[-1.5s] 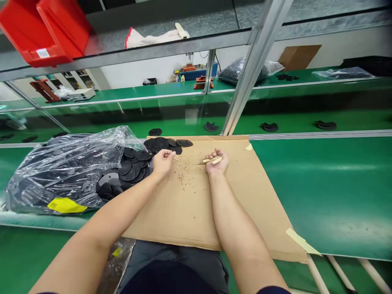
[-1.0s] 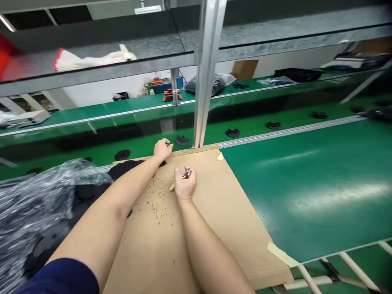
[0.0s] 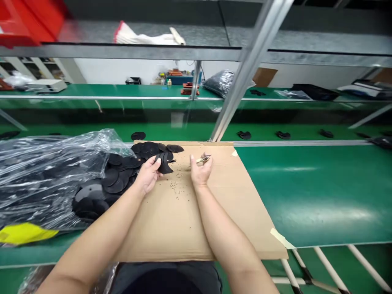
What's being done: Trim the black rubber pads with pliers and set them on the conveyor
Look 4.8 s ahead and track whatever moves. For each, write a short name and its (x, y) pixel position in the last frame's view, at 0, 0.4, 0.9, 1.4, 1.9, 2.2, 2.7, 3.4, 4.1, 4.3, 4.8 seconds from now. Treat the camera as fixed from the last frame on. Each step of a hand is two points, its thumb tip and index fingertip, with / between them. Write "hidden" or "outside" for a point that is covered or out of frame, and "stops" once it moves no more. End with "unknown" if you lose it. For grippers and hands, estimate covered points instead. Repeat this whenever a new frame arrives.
small metal pliers: (202, 160) (182, 170) (176, 174) (176, 175) (177, 176) (179, 174) (179, 174) (169, 183) (169, 183) (169, 184) (187, 171)
stack of curved black rubber pads: (164, 163) (157, 169) (157, 169) (157, 170) (157, 170) (156, 168) (160, 171) (159, 178) (159, 178) (160, 179) (167, 171)
left hand: (164, 158)/(164, 156) (160, 166)/(159, 163) (160, 166)/(160, 163) (161, 168)/(160, 164) (161, 168)/(159, 165) (161, 167)/(157, 164) (157, 167)/(157, 164) (162, 171)/(163, 168) (162, 171)/(163, 168) (162, 171)/(164, 168) (164, 170)/(164, 165)
right hand: (192, 156)/(204, 153) (178, 174)/(178, 160) (175, 176)/(173, 166) (175, 177)/(173, 168) (181, 178)/(174, 169) (179, 177)/(174, 169) (178, 176)/(175, 168) (171, 186)/(165, 177) (173, 186)/(166, 177) (175, 186)/(167, 178) (184, 173)/(181, 165)

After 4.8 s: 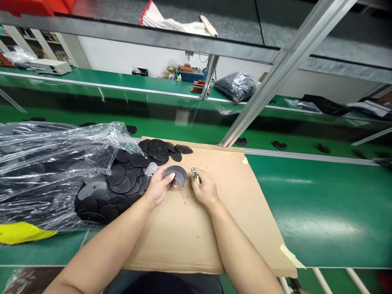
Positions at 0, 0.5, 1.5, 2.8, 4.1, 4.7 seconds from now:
small metal pliers: (196, 176) (186, 150) (195, 169) (191, 174) (190, 180) (187, 182)
stack of curved black rubber pads: (176, 174) (185, 174) (176, 174) (170, 174) (172, 175) (173, 177)
oval black rubber pad: (184, 149) (179, 149) (184, 181) (177, 174) hidden hidden
right hand: (193, 178)/(190, 169) (186, 155)/(183, 147) (185, 174)/(187, 165) (181, 175)/(183, 175) (181, 177)/(179, 173) (180, 179)/(177, 177)

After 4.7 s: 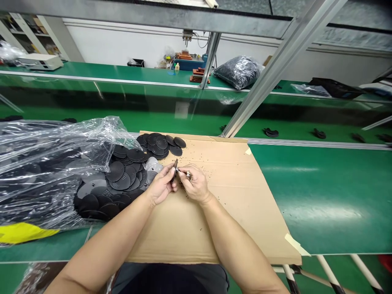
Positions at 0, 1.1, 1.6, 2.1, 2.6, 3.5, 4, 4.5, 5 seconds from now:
small metal pliers: (188, 176) (208, 165) (212, 163) (212, 162) (200, 159) (179, 173) (178, 173) (186, 173) (180, 178)
stack of curved black rubber pads: (175, 171) (141, 125) stops
stack of curved black rubber pads: (223, 128) (223, 128) (228, 132) (232, 121) (193, 155) (155, 172) (156, 172) (166, 168) (163, 168)
left hand: (176, 169)/(177, 165) (195, 136)/(195, 130) (221, 128)/(217, 123) (216, 125)/(215, 118) (175, 150)/(171, 148) (163, 161)/(161, 156) (163, 161)/(160, 157) (172, 169)/(166, 158) (161, 160)/(159, 157)
right hand: (181, 173)/(177, 171) (204, 158)/(201, 161) (211, 155)/(206, 159) (211, 154)/(208, 157) (194, 158)/(200, 153) (177, 177)/(175, 167) (183, 175)/(175, 169) (179, 175)/(178, 169) (175, 182)/(172, 172)

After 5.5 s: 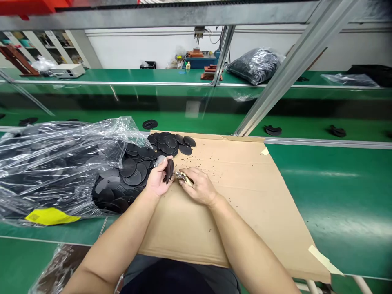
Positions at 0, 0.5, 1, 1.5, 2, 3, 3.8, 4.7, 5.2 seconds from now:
small metal pliers: (183, 177) (182, 178) (183, 181) (191, 173) (194, 147) (204, 168) (202, 169) (201, 172) (201, 174)
stack of curved black rubber pads: (168, 170) (169, 173) (171, 175) (173, 172) (181, 172) (180, 167) (179, 169) (180, 170) (181, 171)
oval black rubber pad: (189, 141) (189, 141) (189, 141) (189, 141) (188, 142) (193, 169) (188, 168) hidden hidden
left hand: (170, 158)/(171, 158) (173, 159)/(174, 161) (176, 162)/(175, 164) (175, 160)/(175, 160) (181, 165)/(180, 160) (184, 165)/(186, 166) (185, 169)/(184, 162) (185, 170)/(185, 165) (187, 172)/(187, 169)
right hand: (182, 180)/(178, 173) (181, 182)/(176, 175) (188, 185)/(177, 180) (191, 177)/(184, 172) (194, 153)/(191, 144) (201, 173)/(197, 167) (192, 169)/(191, 165) (188, 171)/(190, 170) (188, 173)/(193, 173)

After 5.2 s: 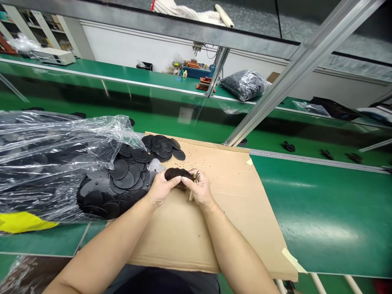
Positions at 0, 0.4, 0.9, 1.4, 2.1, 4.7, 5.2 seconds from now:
small metal pliers: (195, 179) (193, 178) (191, 181) (208, 172) (207, 171) hidden (195, 175)
stack of curved black rubber pads: (176, 176) (174, 172) (176, 174) (168, 169) (165, 128) stops
left hand: (182, 177)/(181, 173) (179, 171)/(175, 165) (178, 171)/(179, 168) (177, 165)/(171, 159) (199, 157)/(198, 152) (199, 170)/(198, 165) (199, 170)/(197, 166)
right hand: (182, 178)/(186, 178) (184, 176)/(183, 173) (183, 178)/(180, 176) (202, 165)/(201, 165) (201, 165)/(200, 166) unknown

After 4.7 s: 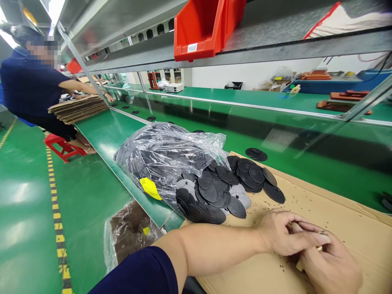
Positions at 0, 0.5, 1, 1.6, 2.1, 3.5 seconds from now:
small metal pliers: hidden (312, 243) (313, 247) (317, 247) stops
left hand: (329, 242)/(323, 231) (328, 242)/(321, 231) (325, 239)/(317, 230) (318, 238)/(311, 230) stops

